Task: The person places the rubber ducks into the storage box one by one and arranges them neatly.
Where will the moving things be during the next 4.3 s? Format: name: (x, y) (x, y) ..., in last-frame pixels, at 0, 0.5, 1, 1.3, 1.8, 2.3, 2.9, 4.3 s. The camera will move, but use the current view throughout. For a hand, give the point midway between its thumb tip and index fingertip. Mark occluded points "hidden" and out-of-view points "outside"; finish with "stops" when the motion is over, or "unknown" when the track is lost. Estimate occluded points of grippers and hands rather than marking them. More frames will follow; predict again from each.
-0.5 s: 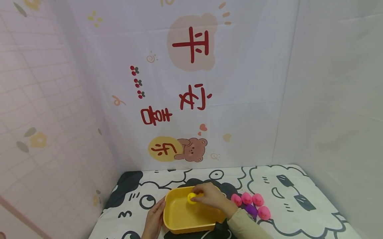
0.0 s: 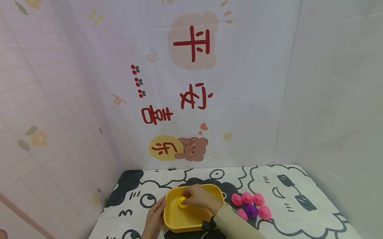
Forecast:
right hand: (181, 202) (180, 201) (179, 203) (178, 203) (176, 202) (176, 200) (189, 194) (233, 195)

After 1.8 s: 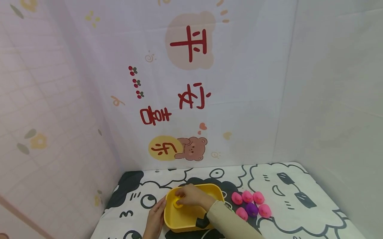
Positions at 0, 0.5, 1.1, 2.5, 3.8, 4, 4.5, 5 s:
pink rubber duck: (237, 198) (237, 198) (237, 198) (237, 198) (237, 198) (237, 198) (234, 193) (223, 186)
right hand: (176, 202) (176, 200) (189, 194) (233, 194) (238, 198) (238, 199) (236, 193) (225, 186)

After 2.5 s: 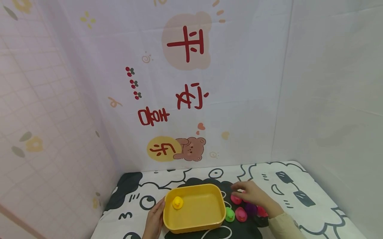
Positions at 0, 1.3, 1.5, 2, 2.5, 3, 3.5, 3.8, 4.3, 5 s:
pink rubber duck: (236, 199) (236, 198) (236, 198) (233, 193) (222, 186) (210, 188) (201, 192) (196, 194) (191, 196) (187, 200)
right hand: (232, 193) (238, 198) (238, 199) (235, 193) (224, 186) (211, 188) (201, 193) (196, 193) (191, 194) (186, 199)

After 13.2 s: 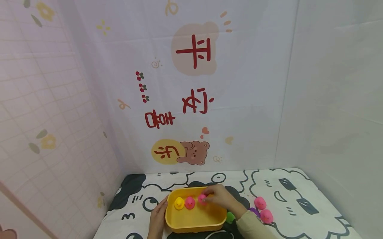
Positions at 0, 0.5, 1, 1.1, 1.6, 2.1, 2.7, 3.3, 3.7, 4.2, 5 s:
right hand: (202, 200) (201, 203) (201, 204) (201, 204) (201, 204) (201, 203) (206, 199) (230, 192) (248, 194) (258, 199) (261, 202)

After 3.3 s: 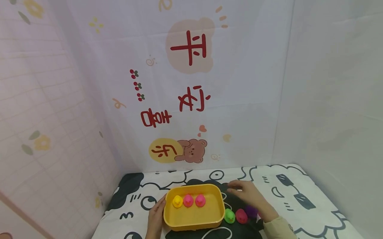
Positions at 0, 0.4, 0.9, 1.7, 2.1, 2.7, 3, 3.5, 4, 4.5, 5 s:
pink rubber duck: (258, 200) (258, 200) (258, 200) (257, 199) (257, 200) (257, 199) (256, 199) (247, 194) (237, 192) (225, 191) (213, 196)
right hand: (228, 190) (246, 191) (256, 196) (258, 199) (258, 199) (259, 199) (258, 198) (248, 193) (238, 191) (226, 191) (212, 197)

